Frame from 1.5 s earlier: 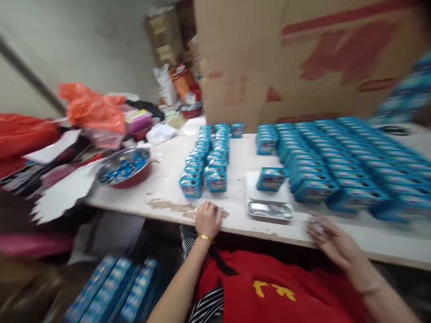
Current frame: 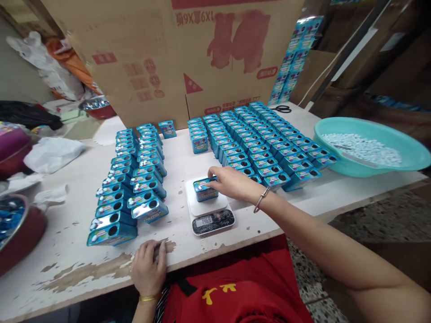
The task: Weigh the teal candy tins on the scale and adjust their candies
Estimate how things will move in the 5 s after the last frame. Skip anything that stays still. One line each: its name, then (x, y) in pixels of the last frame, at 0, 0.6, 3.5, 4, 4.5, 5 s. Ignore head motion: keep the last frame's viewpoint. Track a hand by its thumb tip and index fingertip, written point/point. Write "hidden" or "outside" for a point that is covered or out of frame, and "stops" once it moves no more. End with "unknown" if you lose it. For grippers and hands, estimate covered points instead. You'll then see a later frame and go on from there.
small handful of white candies: hidden hidden (340, 126) (213, 175) (216, 175) (231, 187)
right hand: (208, 184)/(209, 179) (210, 179)/(200, 175) (333, 124)/(335, 124) (214, 177)/(209, 180) (213, 174)/(214, 176) (225, 187)/(228, 185)

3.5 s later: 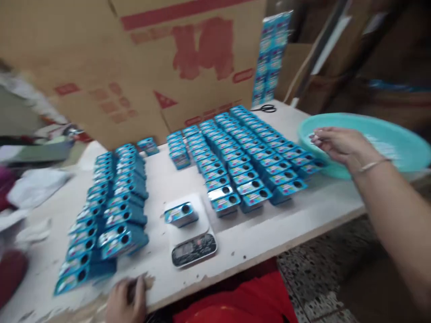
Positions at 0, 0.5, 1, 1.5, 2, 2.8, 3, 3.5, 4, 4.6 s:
teal candy tin: (181, 214) (181, 214) (181, 214) (181, 214) (181, 214) (184, 214) (177, 182) (181, 165) stops
teal candy tin: (147, 146) (147, 146) (147, 146) (147, 146) (147, 146) (147, 146) (147, 146) (147, 150) (142, 152) (183, 212)
small handful of white candies: (315, 138) (180, 212) (181, 214) (195, 229) (190, 221) hidden hidden hidden (228, 236) (235, 240)
right hand: (308, 135)/(309, 136) (180, 214)/(177, 217) (178, 213)/(179, 215) (187, 232)/(195, 224) (182, 225)/(188, 218) (183, 213)/(185, 215) (212, 230)/(214, 232) unknown

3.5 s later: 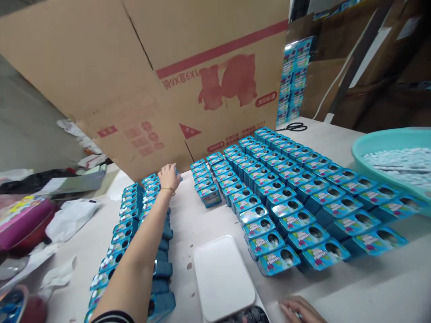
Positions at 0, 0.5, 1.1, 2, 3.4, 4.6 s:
teal candy tin: (174, 175) (170, 178) (220, 254) (219, 201) stops
teal candy tin: (158, 305) (158, 305) (158, 305) (158, 305) (158, 305) (226, 273)
small handful of white candies: hidden (297, 312) (311, 321) hidden hidden outside
left hand: (181, 176)/(178, 166) (174, 181)/(171, 175) (225, 298)/(216, 260) outside (210, 221)/(204, 205) (234, 293)/(225, 268)

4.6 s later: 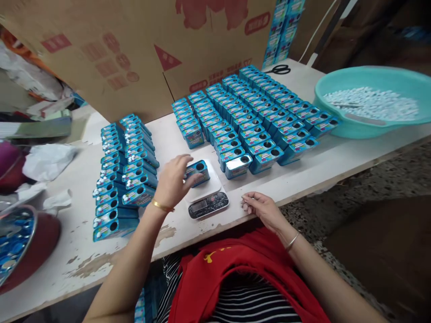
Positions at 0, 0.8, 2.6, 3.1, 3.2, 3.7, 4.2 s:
small handful of white candies: (246, 206) (219, 175) hidden hidden hidden (244, 129) (199, 163)
left hand: (199, 175)/(194, 163) (180, 223)/(177, 216) (182, 221)/(177, 210) (183, 222)/(177, 213) (183, 222)/(177, 213) (182, 224)/(176, 216) (181, 226)/(175, 218)
right hand: (244, 198)/(244, 201) (212, 174)/(215, 174) unknown

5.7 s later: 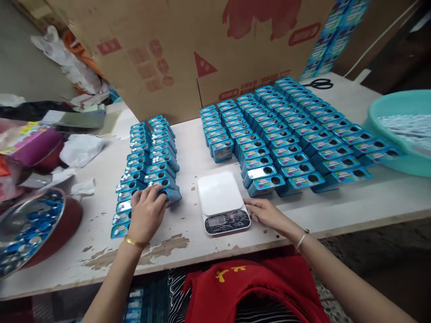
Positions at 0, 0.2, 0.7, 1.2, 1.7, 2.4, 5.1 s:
teal candy tin: (164, 195) (193, 185) (203, 181) stops
small handful of white candies: hidden hidden hidden (238, 201) (208, 175) hidden (298, 138)
left hand: (169, 200)/(167, 201) (197, 191)/(193, 190) (204, 186)/(198, 172) (187, 234)/(186, 231) (185, 234)/(184, 229) (184, 231)/(183, 224) (183, 239)/(179, 230)
right hand: (243, 206)/(237, 205) (238, 205)/(231, 209) (236, 201)/(236, 204) (229, 205)/(229, 201) (206, 178)/(203, 176) (204, 164)/(199, 164) (272, 148)/(271, 150)

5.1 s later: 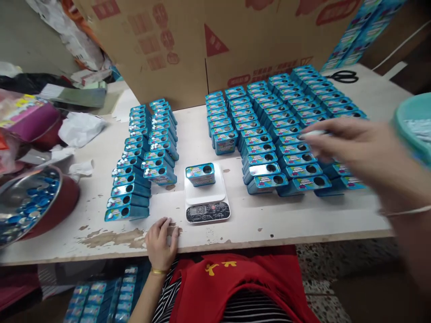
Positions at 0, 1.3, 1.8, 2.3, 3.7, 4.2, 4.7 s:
teal candy tin: (201, 174) (201, 174) (200, 174) (201, 172) (224, 152) stops
teal candy tin: (160, 175) (160, 175) (160, 175) (160, 175) (172, 180) (181, 186) (181, 186)
small handful of white candies: (311, 135) (241, 212) (239, 215) (243, 212) hidden (221, 211) (182, 176)
left hand: (176, 229)/(172, 220) (177, 230)/(173, 221) (191, 178)/(190, 173) (212, 175)/(209, 161) (173, 183)/(168, 184) (159, 203)/(158, 193) (163, 228)/(163, 222)
right hand: (279, 145)/(277, 147) (238, 208)/(237, 205) (237, 213)/(235, 210) (238, 208)/(234, 207) (205, 198)/(200, 190) (215, 209)/(216, 205) (182, 177)/(185, 181)

